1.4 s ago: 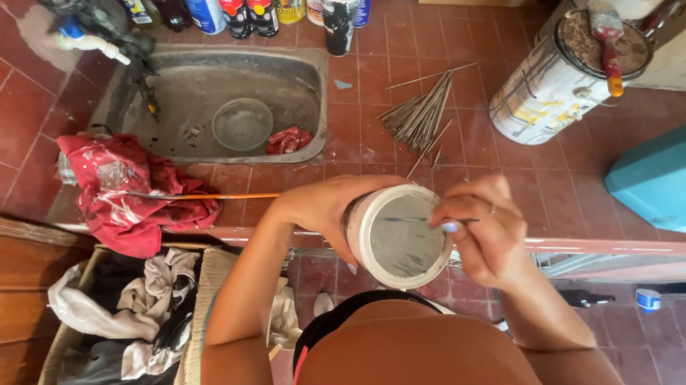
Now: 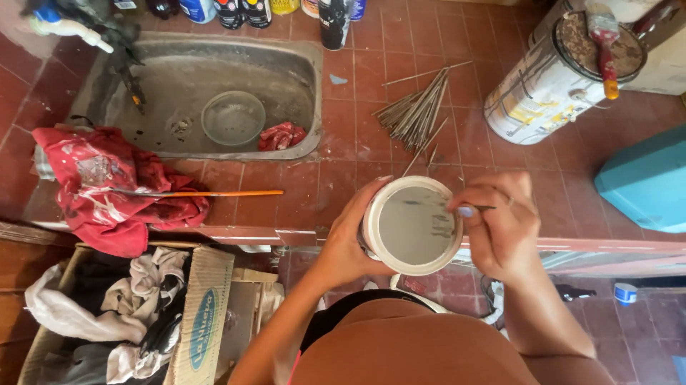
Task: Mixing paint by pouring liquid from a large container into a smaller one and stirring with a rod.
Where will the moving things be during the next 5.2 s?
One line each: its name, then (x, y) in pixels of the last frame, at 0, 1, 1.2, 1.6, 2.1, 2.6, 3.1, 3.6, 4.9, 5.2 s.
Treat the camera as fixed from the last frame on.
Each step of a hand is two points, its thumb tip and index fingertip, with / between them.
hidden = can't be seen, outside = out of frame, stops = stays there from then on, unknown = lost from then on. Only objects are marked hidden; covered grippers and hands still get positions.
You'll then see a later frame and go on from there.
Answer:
small white paint container: (412, 227) (413, 226) (415, 224) (416, 224) (419, 224) (418, 227) (406, 224) (391, 222) (330, 205) (336, 202)
thin metal stirring rod: (448, 204) (451, 222) (456, 209) (445, 218) (457, 211) (433, 224) (449, 209) (416, 214) (405, 177) (443, 161)
left hand: (410, 269)/(386, 181) (413, 269)/(391, 184) (412, 267)/(390, 182) (414, 267)/(391, 182) (419, 266)/(394, 182) (418, 270)/(392, 184) (407, 267)/(377, 181) (394, 269)/(358, 184) (345, 239)/(288, 181) (349, 237)/(295, 178)
right hand: (465, 203)/(450, 205) (449, 217)/(441, 224) (455, 209)/(446, 212) (449, 216)/(445, 228) (471, 211)/(464, 212) (448, 221)/(446, 233) (450, 204)/(439, 210) (430, 202)/(425, 217) (448, 166)/(432, 164) (501, 147)/(483, 149)

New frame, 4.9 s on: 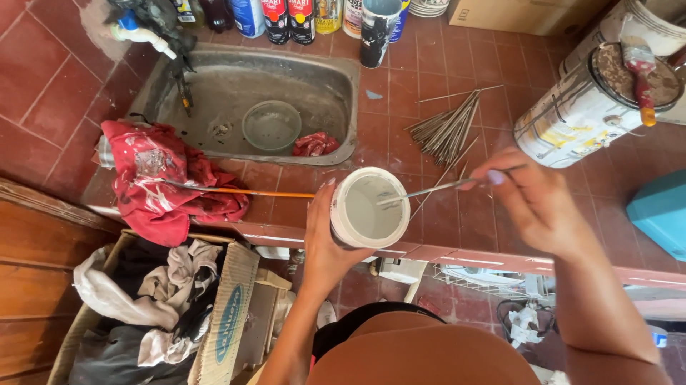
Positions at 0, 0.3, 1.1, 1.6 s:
small white paint container: (370, 210) (375, 208) (298, 247) (227, 320)
thin metal stirring rod: (450, 185) (487, 173) (314, 97) (191, 145)
left hand: (381, 243)/(333, 184) (385, 243)/(338, 183) (331, 274)/(250, 237) (268, 335)/(166, 328)
right hand: (495, 177)/(478, 175) (547, 162)/(528, 164) (367, 91)/(362, 91) (230, 130)/(225, 132)

